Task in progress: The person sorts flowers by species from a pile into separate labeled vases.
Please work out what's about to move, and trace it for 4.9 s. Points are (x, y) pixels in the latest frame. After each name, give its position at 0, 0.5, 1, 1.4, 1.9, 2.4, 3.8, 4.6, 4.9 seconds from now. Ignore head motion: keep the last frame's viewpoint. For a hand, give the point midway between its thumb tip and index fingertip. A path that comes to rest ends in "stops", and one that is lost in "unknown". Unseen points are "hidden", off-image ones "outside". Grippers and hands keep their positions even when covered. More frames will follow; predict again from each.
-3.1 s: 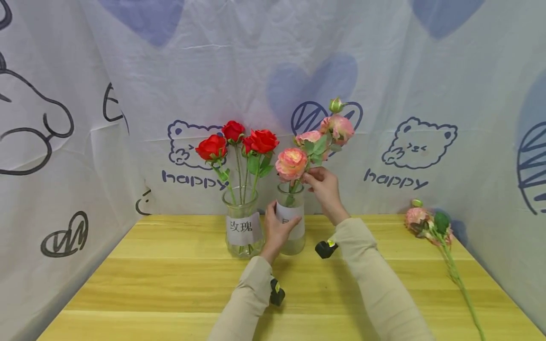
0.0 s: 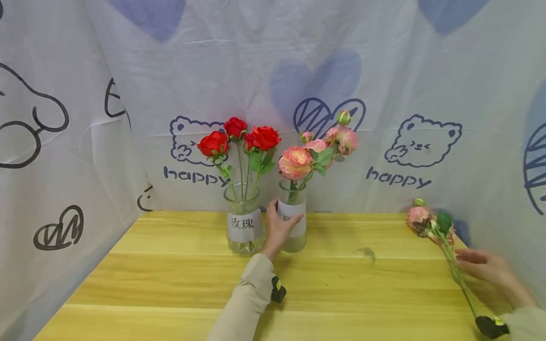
pink flower stem with bud: (445, 246) (445, 246) (446, 236) (446, 227) (433, 208) (428, 202) (410, 163) (387, 133) (365, 133)
right hand: (444, 250) (444, 265) unknown

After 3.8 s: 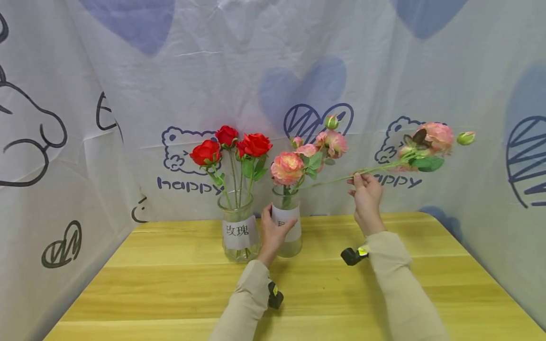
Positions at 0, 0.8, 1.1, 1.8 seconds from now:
pink flower stem with bud: (397, 164) (374, 135) (352, 136) (320, 144)
right hand: (348, 174) (326, 165) (314, 168) (296, 179)

